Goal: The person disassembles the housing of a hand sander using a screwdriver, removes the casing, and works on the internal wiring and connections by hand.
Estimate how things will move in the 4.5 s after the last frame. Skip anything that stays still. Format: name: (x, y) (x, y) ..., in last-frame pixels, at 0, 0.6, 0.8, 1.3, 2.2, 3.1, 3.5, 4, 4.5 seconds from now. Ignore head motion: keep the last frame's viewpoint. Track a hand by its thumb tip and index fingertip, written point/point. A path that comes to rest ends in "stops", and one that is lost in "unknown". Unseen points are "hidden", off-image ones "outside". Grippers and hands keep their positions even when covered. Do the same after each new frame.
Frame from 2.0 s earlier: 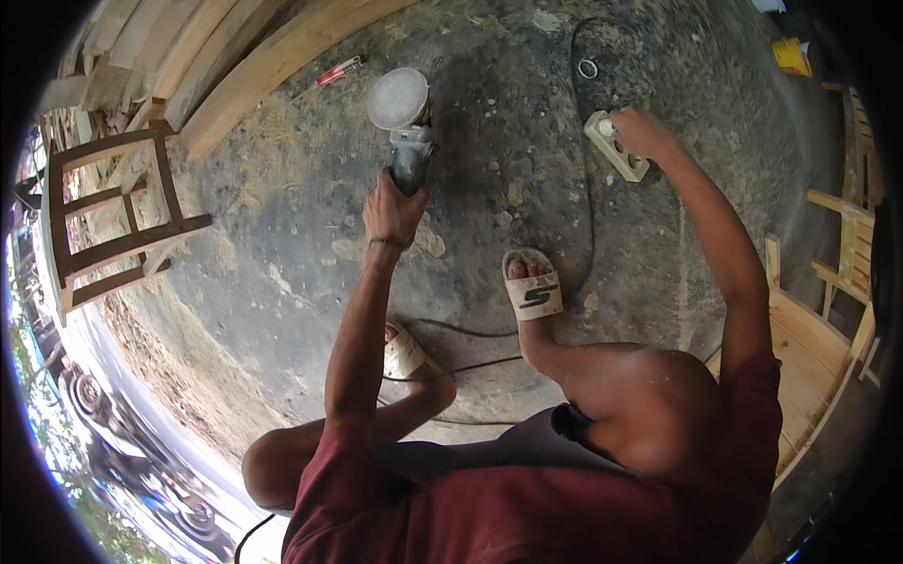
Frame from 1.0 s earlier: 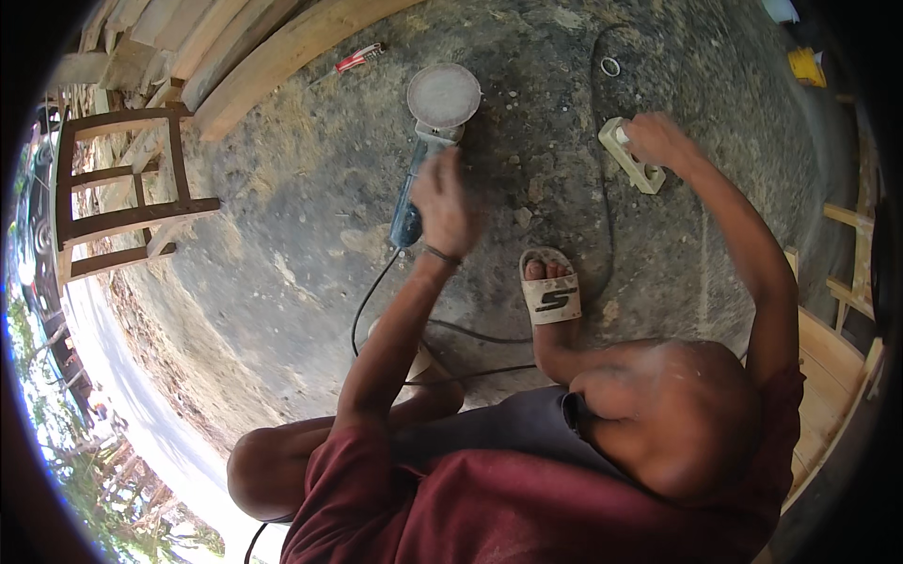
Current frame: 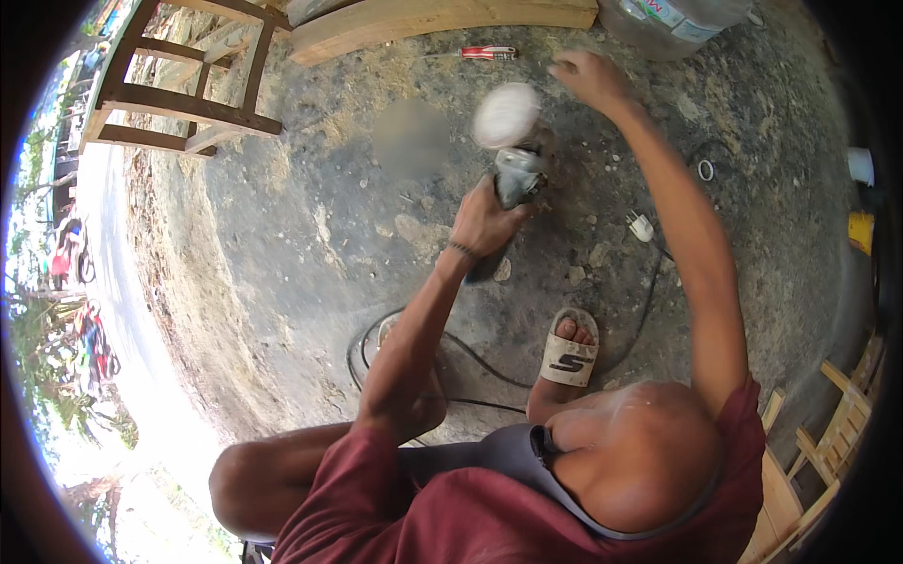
blue and grey hand sander: (511, 190) (384, 194) (377, 198) (399, 190) (405, 195) (424, 193) (426, 194) (442, 197) (442, 197)
blue sander rear casing: (484, 262) (439, 248) (428, 246) (451, 242) (460, 252) (479, 252) (484, 254) (500, 260) (502, 260)
flag-patterned screwdriver: (483, 52) (556, 173) (565, 289) (566, 342) (561, 349) (582, 363) (576, 350) (593, 356) (579, 361)
left hand: (524, 205)/(506, 179) (358, 186)/(396, 162) (339, 182)/(377, 156) (361, 170)/(398, 146) (381, 168)/(413, 153) (397, 165)/(432, 153) (400, 167)/(435, 155) (426, 168)/(458, 161) (428, 165)/(458, 161)
right hand: (553, 70)/(557, 56) (557, 177)/(546, 191) (565, 294)/(551, 286) (549, 334)/(534, 307) (543, 343)/(535, 295) (594, 325)/(555, 307) (562, 339)/(569, 299) (565, 341)/(562, 312) (603, 327)/(564, 311)

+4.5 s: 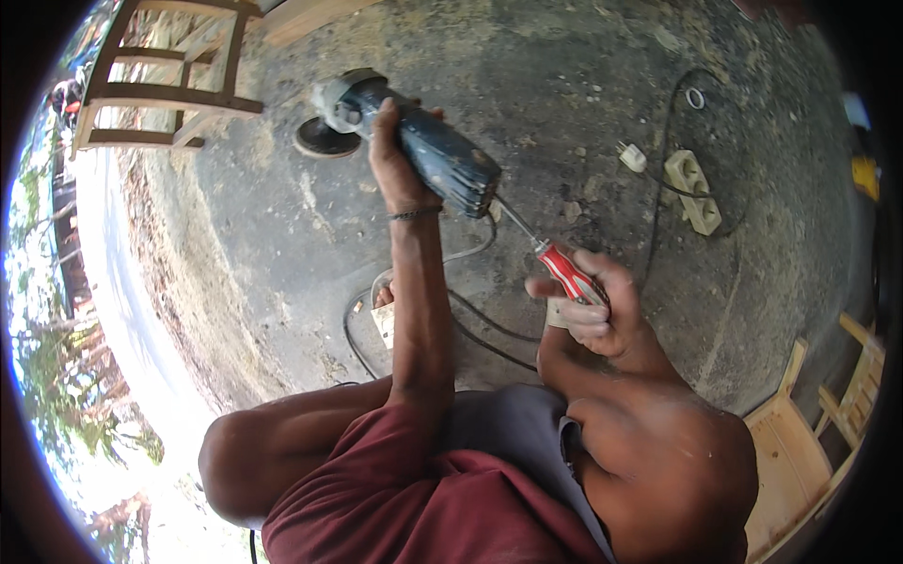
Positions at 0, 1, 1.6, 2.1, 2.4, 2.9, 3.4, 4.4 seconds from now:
blue and grey hand sander: (399, 133) (395, 123) (416, 118) (439, 127) (425, 129) (442, 136) (445, 141) (434, 144)
blue sander rear casing: (463, 176) (468, 171) (487, 181) (499, 193) (486, 193) (496, 196) (497, 197) (483, 197)
flag-patterned screwdriver: (566, 274) (567, 260) (575, 253) (566, 292) (549, 245) (564, 290) (558, 293) (567, 287)
left hand: (381, 104)/(416, 101) (396, 102)/(416, 101) (437, 110)/(440, 115) (462, 121)/(452, 121) (444, 121)/(432, 122) (458, 122)/(450, 125) (458, 123)/(454, 125) (437, 122)/(453, 128)
right hand: (595, 248)/(549, 237) (558, 253)/(558, 225) (563, 253)/(566, 236) (549, 242)/(540, 259) (535, 239)/(541, 234) (528, 251)/(532, 253) (527, 238)/(520, 253) (517, 238)/(515, 248)

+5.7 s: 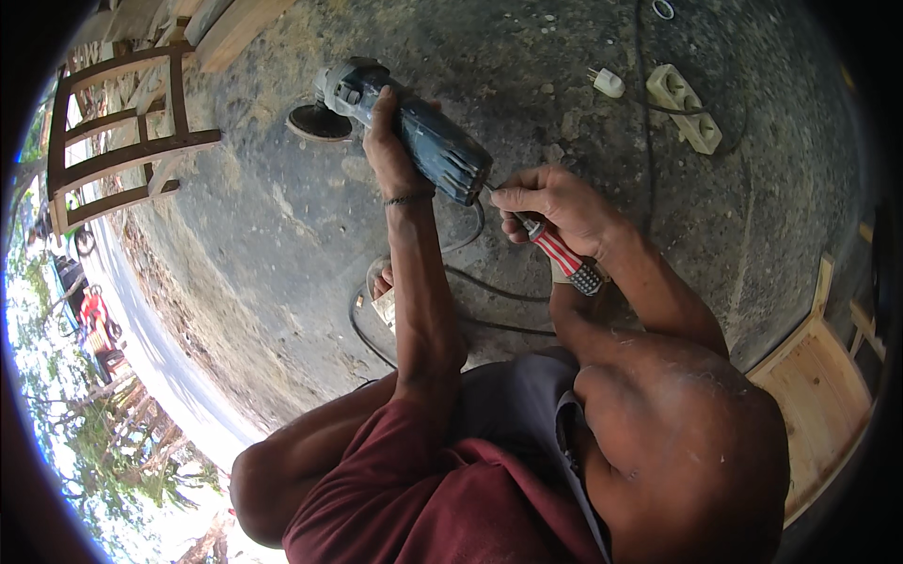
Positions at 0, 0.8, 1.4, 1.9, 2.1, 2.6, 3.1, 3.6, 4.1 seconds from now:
blue and grey hand sander: (392, 117) (392, 118) (379, 122) (365, 107) (367, 104) (336, 136) (338, 143) (343, 137) (348, 136)
blue sander rear casing: (454, 162) (457, 164) (444, 157) (446, 151) (449, 151) (409, 172) (396, 173) (404, 172) (408, 173)
flag-patterned screwdriver: (559, 252) (558, 246) (533, 163) (592, 107) (592, 107) (580, 124) (525, 267) stops
left hand: (384, 93)/(408, 95) (386, 94)/(408, 98) (370, 103)/(387, 102) (352, 103)/(379, 86) (355, 101)/(387, 85) (296, 131)/(342, 99) (290, 134)/(337, 105) (297, 128)/(342, 98) (300, 125)/(347, 95)
right hand: (497, 196)/(499, 207) (496, 198)/(495, 199) (524, 170)/(525, 155) (438, 181)/(450, 138) (452, 185)/(456, 142) (579, 131)/(578, 105) (491, 226)/(479, 232) stops

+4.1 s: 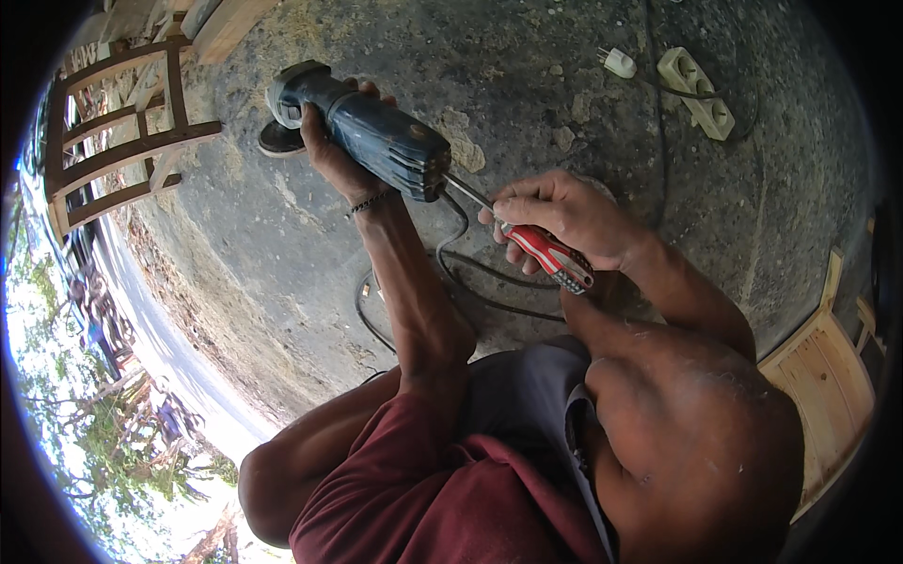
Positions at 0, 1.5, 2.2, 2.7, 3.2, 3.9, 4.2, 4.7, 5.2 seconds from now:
blue and grey hand sander: (348, 121) (365, 94) (342, 72) (312, 71) (300, 77) (257, 100) (272, 105) (308, 87) (357, 95)
blue sander rear casing: (412, 158) (446, 138) (471, 153) (477, 173) (482, 182) (526, 216) (538, 214) (546, 204) (522, 189)
left hand: (299, 111)/(347, 79) (339, 91)/(378, 67) (353, 79)/(395, 50) (323, 100)/(389, 44) (314, 120)/(367, 47) (264, 120)/(331, 55) (270, 120)/(315, 67) (293, 96)/(337, 56) (340, 98)/(361, 86)
right hand: (497, 206)/(484, 223) (450, 167)/(466, 143) (487, 196)/(493, 170) (493, 231)/(507, 177) (494, 247)/(513, 177) (540, 277)/(522, 212) (550, 273)/(534, 215) (552, 259)/(545, 211) (527, 234)/(553, 200)

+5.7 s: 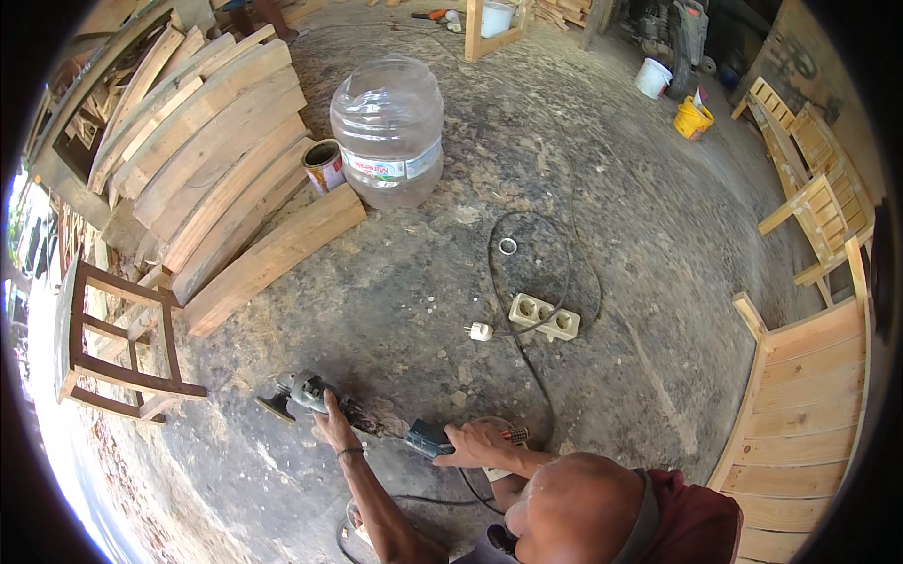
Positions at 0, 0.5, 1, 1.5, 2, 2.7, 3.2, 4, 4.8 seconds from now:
left hand: (324, 391)/(323, 387) (330, 386)/(330, 394) (329, 384)/(330, 411) (331, 394)/(335, 419) (349, 428)/(352, 437) (336, 452)/(336, 474) stops
right hand: (439, 462)/(457, 432) (439, 464)/(459, 436) (455, 410)/(469, 394) (488, 389)/(489, 378) (424, 380)/(426, 375) (375, 383)/(380, 378) (364, 395)/(369, 390) stops

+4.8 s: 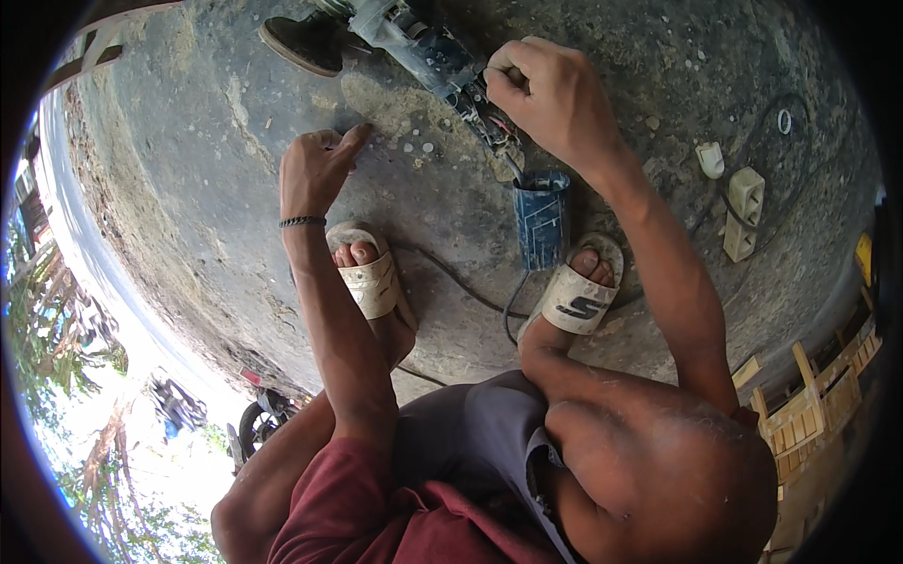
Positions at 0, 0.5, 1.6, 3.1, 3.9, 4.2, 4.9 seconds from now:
blue and grey hand sander: (429, 54) (429, 54) (429, 63) (373, 96) (100, 505) hidden hidden
blue sander rear casing: (543, 220) (543, 220) (543, 220) (518, 248) (530, 287) (532, 282) (532, 302)
left hand: (366, 126)/(344, 163) (368, 128)/(347, 161) (435, 73)/(431, 76) (354, 26)/(376, 4) (181, 245)/(290, 21) (170, 268)/(293, 33) (132, 314)/(288, 38)
right hand: (492, 72)/(503, 73) (493, 72)/(503, 74) (526, 93)/(512, 77) (494, 283)/(522, 198) (503, 336)/(522, 253) (506, 333)/(527, 250) (505, 348)/(511, 278)

